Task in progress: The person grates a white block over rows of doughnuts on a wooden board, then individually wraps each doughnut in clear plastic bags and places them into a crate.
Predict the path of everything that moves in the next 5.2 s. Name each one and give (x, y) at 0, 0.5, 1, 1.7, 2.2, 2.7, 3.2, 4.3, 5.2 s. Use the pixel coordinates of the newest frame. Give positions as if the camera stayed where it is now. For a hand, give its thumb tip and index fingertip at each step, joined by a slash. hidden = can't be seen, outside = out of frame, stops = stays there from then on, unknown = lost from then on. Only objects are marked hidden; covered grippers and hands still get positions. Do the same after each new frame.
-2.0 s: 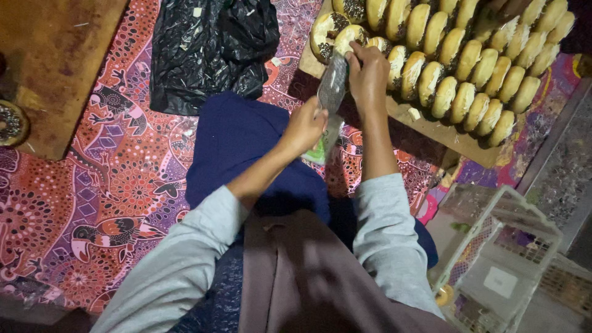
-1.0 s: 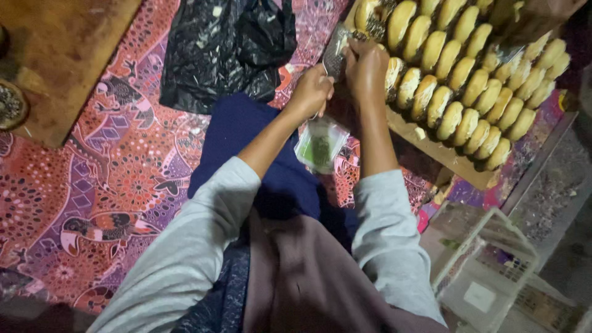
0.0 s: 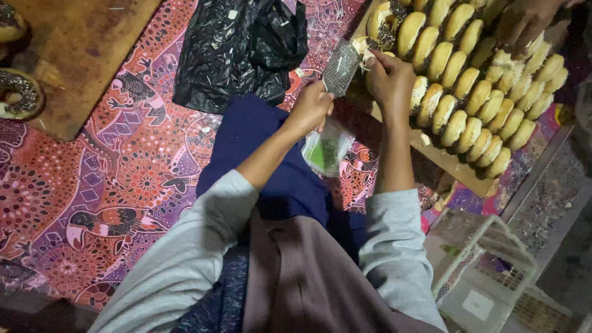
metal hand grater: (339, 70) (351, 59) (319, 94) (446, 128) (561, 145) (554, 140) (537, 158) (552, 143) (425, 187)
small cheese piece: (367, 56) (369, 49) (370, 43) (510, 136) (589, 151) (559, 131) (559, 131) (548, 128) hidden
left hand: (331, 96)/(338, 94) (346, 86)/(344, 89) (312, 118)/(322, 111) (422, 152)/(425, 149) (544, 159)/(544, 157) (539, 157)/(534, 158) (519, 175)/(516, 176) (537, 159)/(530, 160) (409, 206)/(407, 204)
right hand: (373, 62)/(376, 55) (364, 56)/(367, 48) (374, 46)/(377, 41) (515, 146)/(508, 142) (587, 159)/outside (557, 134)/(563, 130) (562, 135)/(564, 130) (549, 130)/(553, 127) (467, 163)/(465, 159)

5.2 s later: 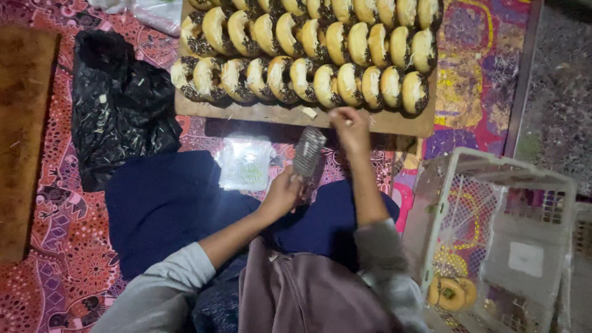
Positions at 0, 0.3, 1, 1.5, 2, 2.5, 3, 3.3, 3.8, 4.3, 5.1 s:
metal hand grater: (308, 154) (288, 142) (394, 40) (395, 43) (394, 54) (395, 54) (398, 50) (397, 53) (390, 79) (376, 51) (378, 52)
small cheese piece: (310, 113) (306, 113) (403, 37) (399, 39) (395, 37) (407, 37) (399, 44) (399, 43) (411, 37) (381, 43) (379, 40)
left hand: (301, 178)/(303, 176) (283, 171)/(287, 165) (391, 64)/(390, 65) (397, 61)/(396, 61) (392, 78)/(391, 80) (390, 81)/(392, 79) (397, 74)/(397, 73) (396, 79)/(394, 80) (381, 105)/(382, 106) (377, 71)/(374, 75) (376, 76)/(376, 80)
right hand: (335, 111)/(335, 109) (309, 121)/(308, 110) (408, 38)/(412, 32) (403, 41)/(406, 32) (399, 38)/(402, 32) (414, 42)/(413, 36) (404, 48)/(405, 41) (403, 44)/(405, 36) (416, 37)/(414, 33) (383, 44)/(385, 35) (383, 42)/(384, 39)

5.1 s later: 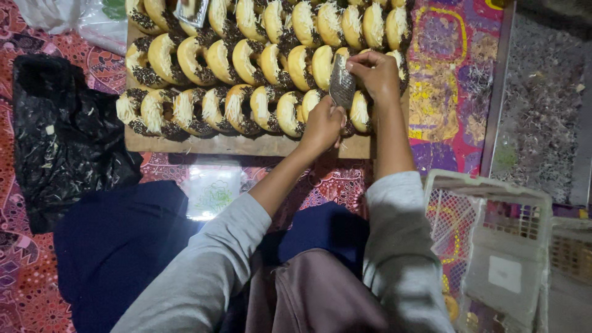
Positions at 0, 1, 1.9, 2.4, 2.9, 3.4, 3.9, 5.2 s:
metal hand grater: (341, 83) (356, 100) (346, 85) (346, 81) (346, 82) (343, 84) (344, 84) (346, 80)
small cheese piece: (346, 63) (362, 73) (350, 68) (351, 66) (365, 70) (350, 72) (351, 72) (350, 64)
left hand: (341, 109)/(342, 112) (348, 128)/(348, 132) (345, 110)/(346, 113) (345, 106)/(347, 109) (343, 109)/(346, 109) (343, 110)/(345, 111) (345, 110)/(343, 113) (347, 106)/(343, 104)
right hand: (349, 67)/(351, 64) (367, 73)/(367, 66) (353, 70)/(355, 65) (354, 67)/(356, 64) (370, 70)/(363, 60) (355, 75)/(357, 70) (350, 71)/(354, 65) (355, 67)/(358, 62)

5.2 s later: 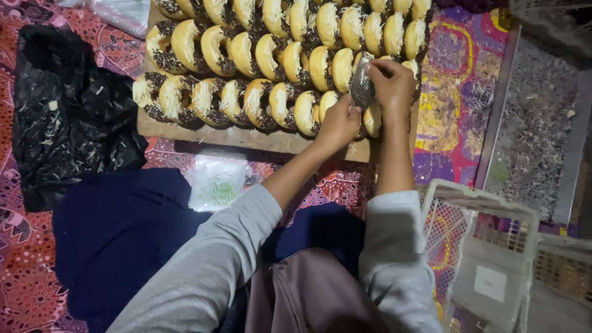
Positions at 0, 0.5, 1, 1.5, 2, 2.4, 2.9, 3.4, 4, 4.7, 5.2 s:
metal hand grater: (362, 81) (343, 60) (381, 80) (367, 77) (295, 87) (91, 110) outside (51, 68) (59, 55) (74, 59) (67, 54)
small cheese piece: (366, 67) (381, 68) (395, 70) (378, 63) hidden hidden hidden hidden hidden hidden hidden
left hand: (359, 108)/(355, 105) (331, 92)/(339, 88) (372, 103)/(371, 104) (358, 100)/(359, 96) (285, 121)/(289, 117) (112, 147)/(115, 140) (46, 90)/(38, 82) (80, 87)/(81, 84) (76, 72)/(82, 68) (90, 77)/(95, 73) (80, 70)/(90, 68)
right hand: (371, 70)/(374, 65) (402, 60)/(401, 57) (400, 72)/(402, 70) (380, 62)/(386, 58) (378, 63)/(380, 54) (442, 51)/(436, 56) (229, 20)/(231, 9) outside outside outside outside

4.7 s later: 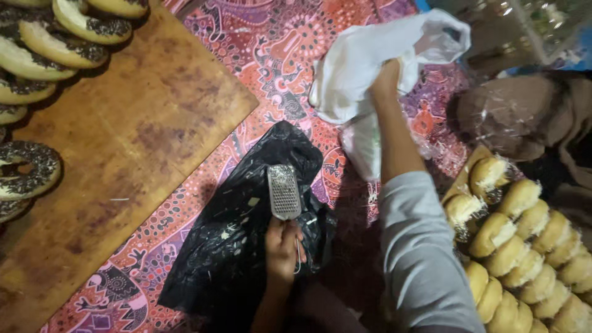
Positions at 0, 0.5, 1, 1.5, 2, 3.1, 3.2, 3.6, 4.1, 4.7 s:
metal hand grater: (284, 192) (286, 190) (281, 198) (285, 211) outside outside outside outside outside outside
large white cheese block: hidden hidden (418, 76) outside outside outside outside outside outside outside
white plastic bag: (375, 60) (367, 66) (360, 110) stops
left hand: (292, 221)/(295, 214) (293, 215)/(298, 212) (288, 225)/(291, 227) (293, 243)/(293, 235) outside outside outside outside outside outside
right hand: (369, 63)/(371, 57) (350, 75)/(352, 63) (432, 78)/(425, 74) outside outside outside outside outside outside outside

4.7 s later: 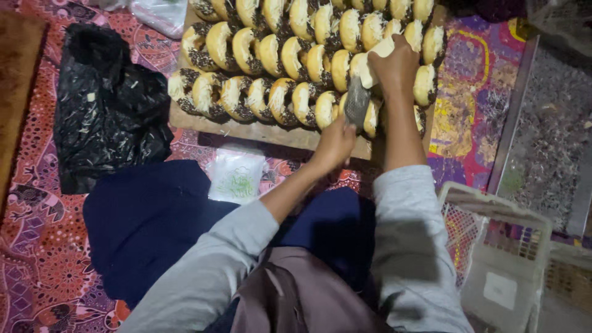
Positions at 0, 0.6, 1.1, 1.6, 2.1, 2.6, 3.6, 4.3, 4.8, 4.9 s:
metal hand grater: (356, 104) (339, 76) (333, 106) (307, 73) (305, 102) (287, 66) (263, 60) (244, 73) (238, 59) (235, 60)
large white cheese block: (377, 61) (363, 62) (358, 55) (330, 58) (329, 49) (310, 50) (289, 42) (280, 29) (260, 38) (260, 37)
left hand: (355, 124)/(350, 125) (341, 96)/(340, 98) (327, 126)/(324, 127) (312, 93)/(312, 95) (300, 126)/(302, 119) (294, 87)/(290, 90) (269, 82)/(273, 82) (246, 104)/(249, 101) (246, 79)/(248, 82) (243, 84)/(247, 86)
right hand: (373, 55)/(397, 36) (356, 56)/(380, 34) (351, 48)/(375, 27) (322, 52)/(345, 28) (321, 42)/(342, 20) (301, 42)/(322, 17) (280, 34)/(299, 9) (272, 29)/(291, 7) (253, 31)/(269, 7) (254, 30)/(269, 8)

